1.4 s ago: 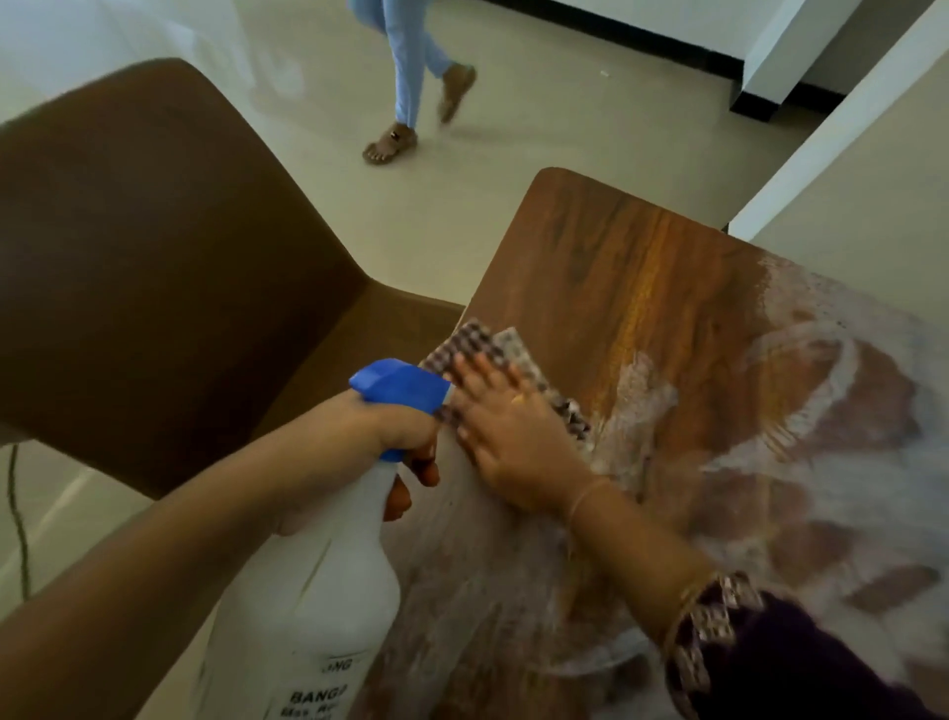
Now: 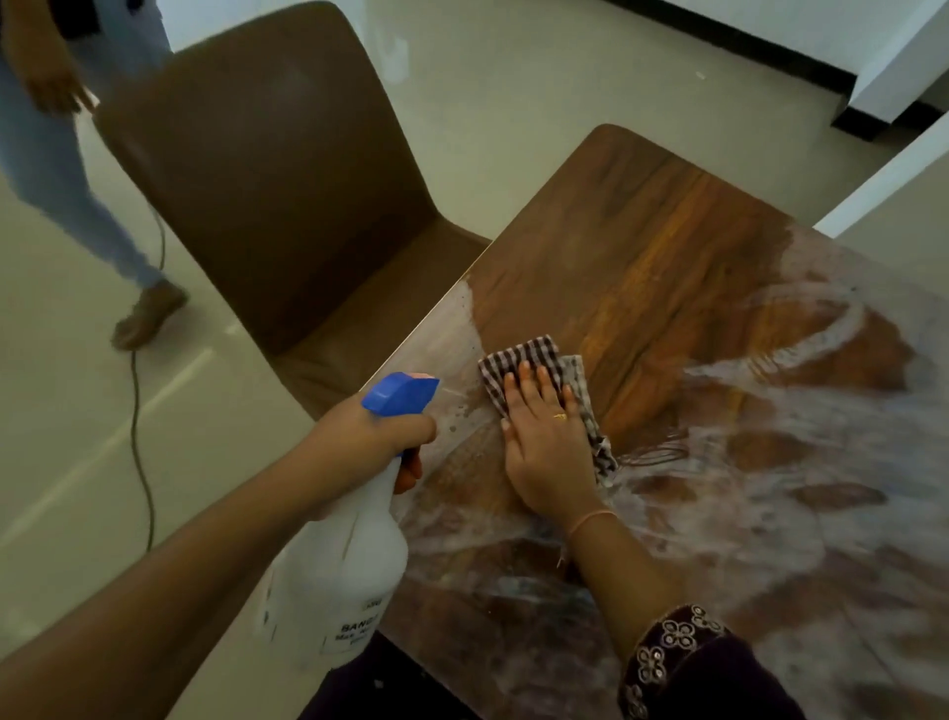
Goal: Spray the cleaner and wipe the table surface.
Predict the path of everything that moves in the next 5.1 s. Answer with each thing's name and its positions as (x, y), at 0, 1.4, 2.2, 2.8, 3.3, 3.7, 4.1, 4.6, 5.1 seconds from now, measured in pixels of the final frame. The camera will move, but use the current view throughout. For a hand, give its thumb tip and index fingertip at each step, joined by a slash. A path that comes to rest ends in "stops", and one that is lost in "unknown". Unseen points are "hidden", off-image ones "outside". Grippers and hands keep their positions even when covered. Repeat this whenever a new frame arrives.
white spray bottle with blue nozzle: (348, 534) (314, 569) (286, 523) (297, 510) (271, 517) (256, 519) (243, 552) (242, 591) (230, 629)
checkered cleaning cloth: (546, 398) (508, 390) (504, 318) (502, 301) (510, 300) (441, 388) (462, 354) (499, 364) (505, 388)
left hand: (430, 427)/(420, 450) (416, 463)/(406, 478) (378, 425)/(367, 443) (394, 411)/(380, 423) (369, 420)/(357, 428) (353, 429)/(343, 426) (337, 450)/(333, 448) (333, 490)/(336, 492) (324, 521)/(324, 513)
right hand: (508, 422)/(510, 386) (475, 415)/(468, 378) (477, 341)/(474, 306) (468, 310)/(467, 273) (477, 308)/(481, 273) (416, 433)/(400, 398) (427, 389)/(419, 342) (463, 382)/(464, 334) (478, 405)/(471, 360)

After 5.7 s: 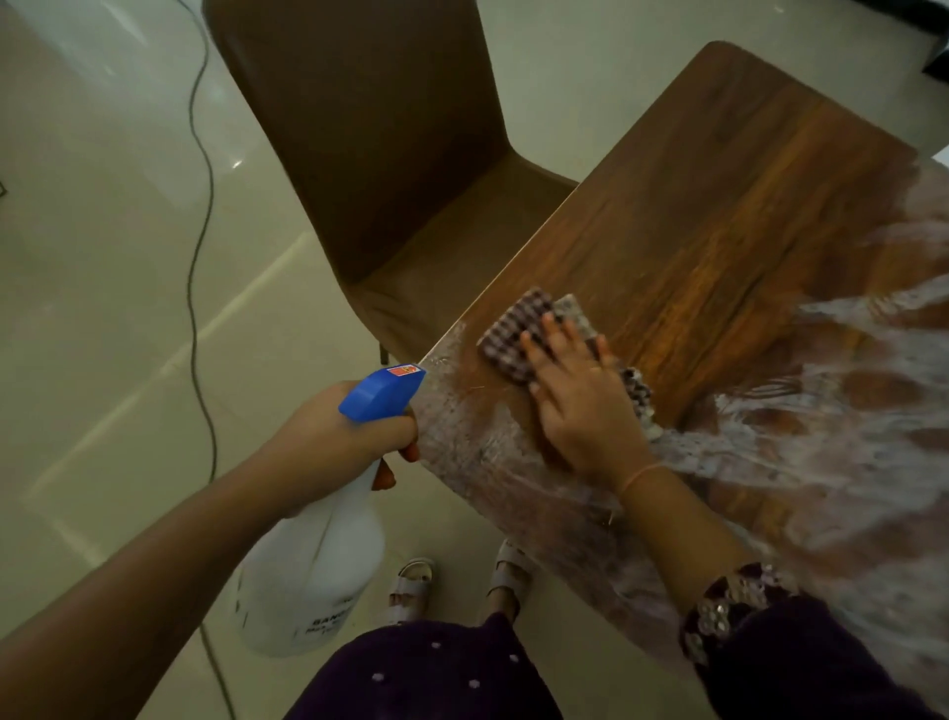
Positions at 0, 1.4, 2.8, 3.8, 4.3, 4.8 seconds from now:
white spray bottle with blue nozzle: (323, 523) (236, 608) (402, 624) (563, 654) (680, 627) (704, 603)
checkered cleaning cloth: (560, 356) (445, 394) (629, 522) (747, 560) (879, 610) (836, 551)
left hand: (425, 425)/(416, 432) (344, 507)/(346, 514) (542, 557)/(537, 555) (700, 611)/(678, 606) (804, 579)/(792, 582) (824, 563)/(788, 557)
right hand: (535, 378)/(525, 335) (420, 422)/(409, 366) (588, 542)/(601, 486) (704, 555)/(732, 501) (841, 599)/(851, 559) (806, 563)/(805, 505)

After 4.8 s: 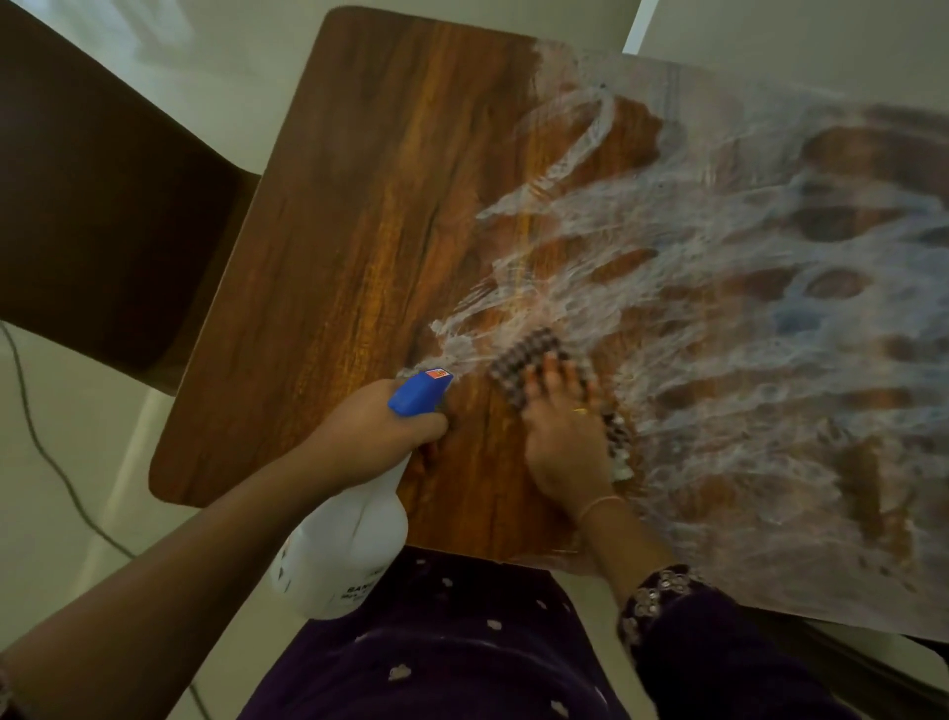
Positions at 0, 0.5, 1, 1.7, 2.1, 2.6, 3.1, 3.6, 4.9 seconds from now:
white spray bottle with blue nozzle: (357, 505) (315, 480) (263, 436) (240, 400) (281, 386) (350, 341) (377, 305) (402, 269) (438, 235)
checkered cleaning cloth: (560, 395) (557, 417) (454, 375) (538, 331) (434, 331) (553, 302) (590, 250) (553, 229) (566, 166)
left hand: (452, 427)/(421, 438) (405, 400)/(378, 413) (362, 365)/(354, 373) (327, 330)/(315, 334) (369, 324)/(362, 323) (427, 282)/(415, 277) (446, 247)/(441, 242) (465, 215)/(456, 208) (486, 184)/(479, 176)
right hand: (538, 415)/(537, 370) (521, 428)/(537, 396) (429, 411)/(416, 367) (516, 336)/(527, 300) (391, 354)/(384, 314) (528, 307)/(538, 263) (571, 260)/(578, 221) (539, 246)/(530, 216) (557, 180)/(544, 151)

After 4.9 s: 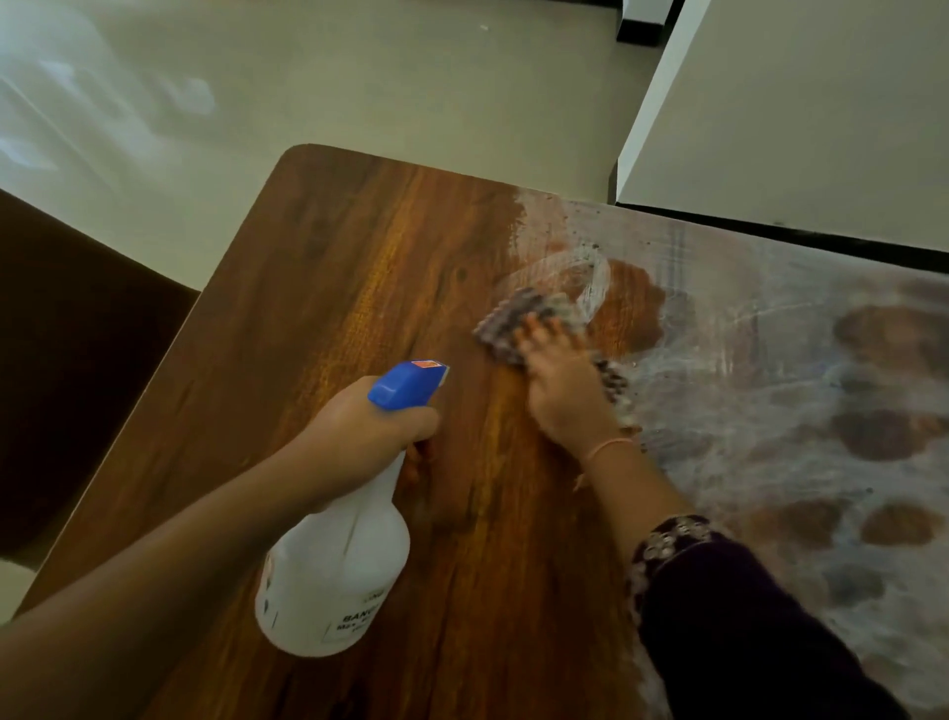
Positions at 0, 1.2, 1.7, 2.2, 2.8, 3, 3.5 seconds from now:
white spray bottle with blue nozzle: (350, 520) (386, 353) (432, 314) (425, 297) (408, 287) (410, 286) (396, 287)
checkered cleaning cloth: (549, 347) (559, 280) (629, 285) (555, 288) (605, 243) (530, 216) (564, 217)
left hand: (431, 426)/(417, 427) (463, 287)/(448, 284) (499, 245)/(499, 252) (485, 227)/(482, 234) (471, 217)/(467, 225) (473, 221)/(469, 225) (459, 218)/(455, 228)
right hand: (537, 368)/(523, 324) (540, 284)/(541, 246) (604, 287)/(617, 250) (516, 284)/(530, 249) (571, 244)/(583, 214) (492, 222)/(489, 182) (534, 221)/(536, 182)

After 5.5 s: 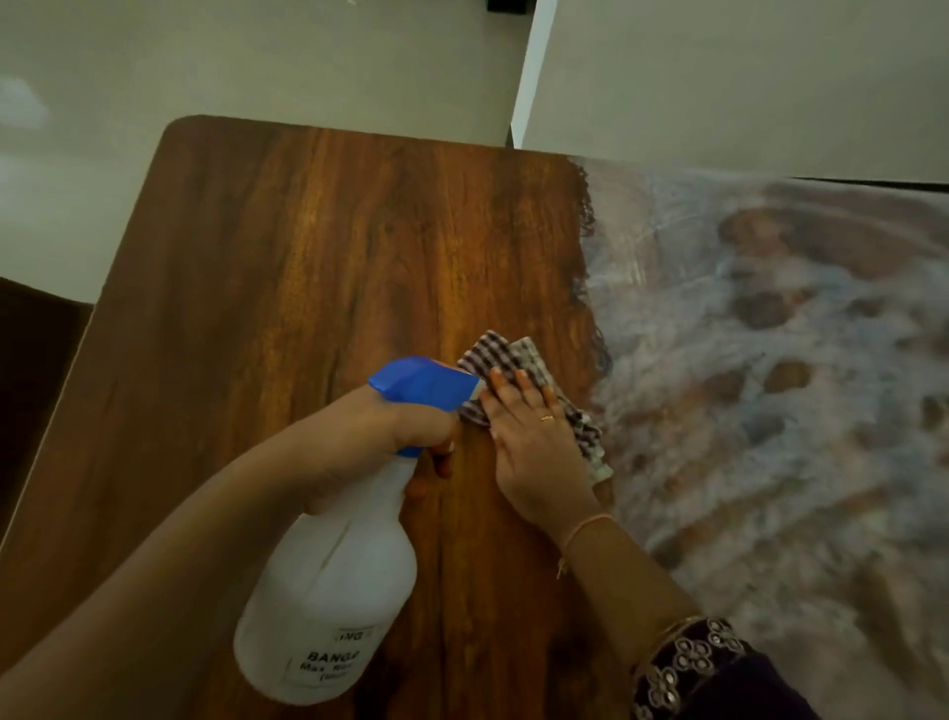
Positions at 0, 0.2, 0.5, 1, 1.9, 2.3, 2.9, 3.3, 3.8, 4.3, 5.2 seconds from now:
white spray bottle with blue nozzle: hidden (374, 642) outside outside outside outside outside outside outside outside outside
checkered cleaning cloth: (526, 398) (562, 473) (627, 594) outside outside outside outside outside outside (791, 717) (758, 645)
right hand: (501, 426)/(488, 387) (538, 506)/(525, 453) (608, 633)/(582, 568) outside outside outside/(640, 655) outside/(708, 656) outside outside/(808, 683) outside/(738, 717) (769, 706)/(708, 635)

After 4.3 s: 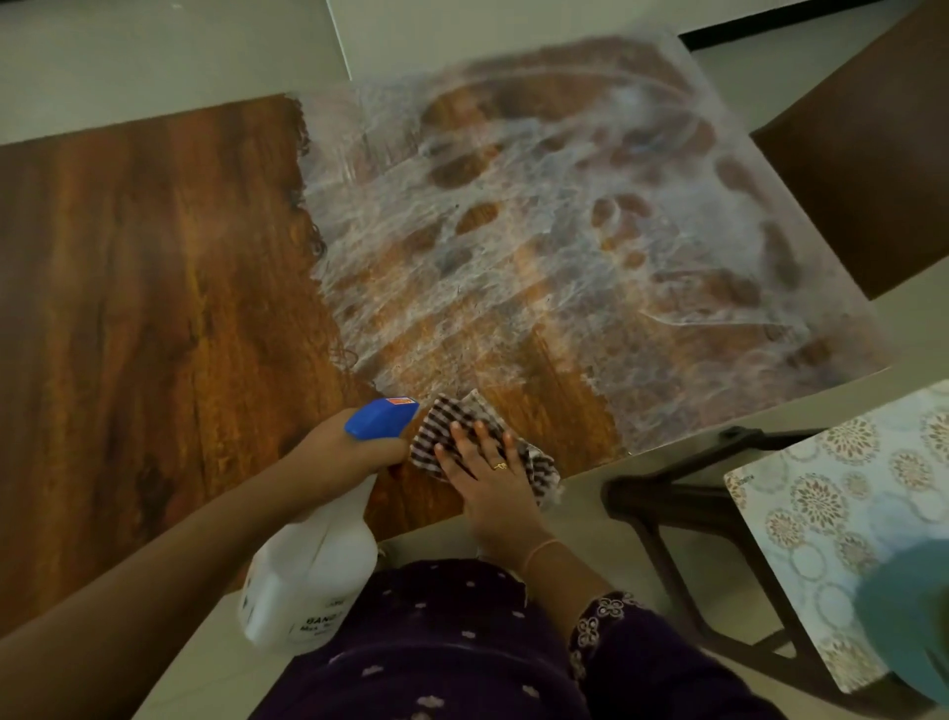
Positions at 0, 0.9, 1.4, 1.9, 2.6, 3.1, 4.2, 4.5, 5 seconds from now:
white spray bottle with blue nozzle: (323, 531) (297, 524) (199, 490) (122, 476) (159, 414) (165, 386) (182, 370) (191, 398) (184, 370)
checkered cleaning cloth: (482, 448) (444, 406) (413, 414) (506, 324) (479, 283) (348, 347) (386, 243) (435, 245) (332, 241)
left hand: (418, 457)/(405, 451) (374, 421)/(362, 428) (296, 398)/(281, 404) (186, 382)/(225, 386) (223, 324)/(253, 347) (225, 301)/(252, 321) (230, 280)/(252, 306) (225, 307)/(249, 334) (226, 279)/(241, 306)
right hand: (474, 501)/(448, 460) (448, 440)/(411, 411) (409, 456)/(380, 421) (482, 334)/(486, 296) (466, 295)/(461, 264) (324, 394)/(293, 378) (384, 258)/(360, 228) (420, 260)/(415, 234) (332, 262)/(306, 233)

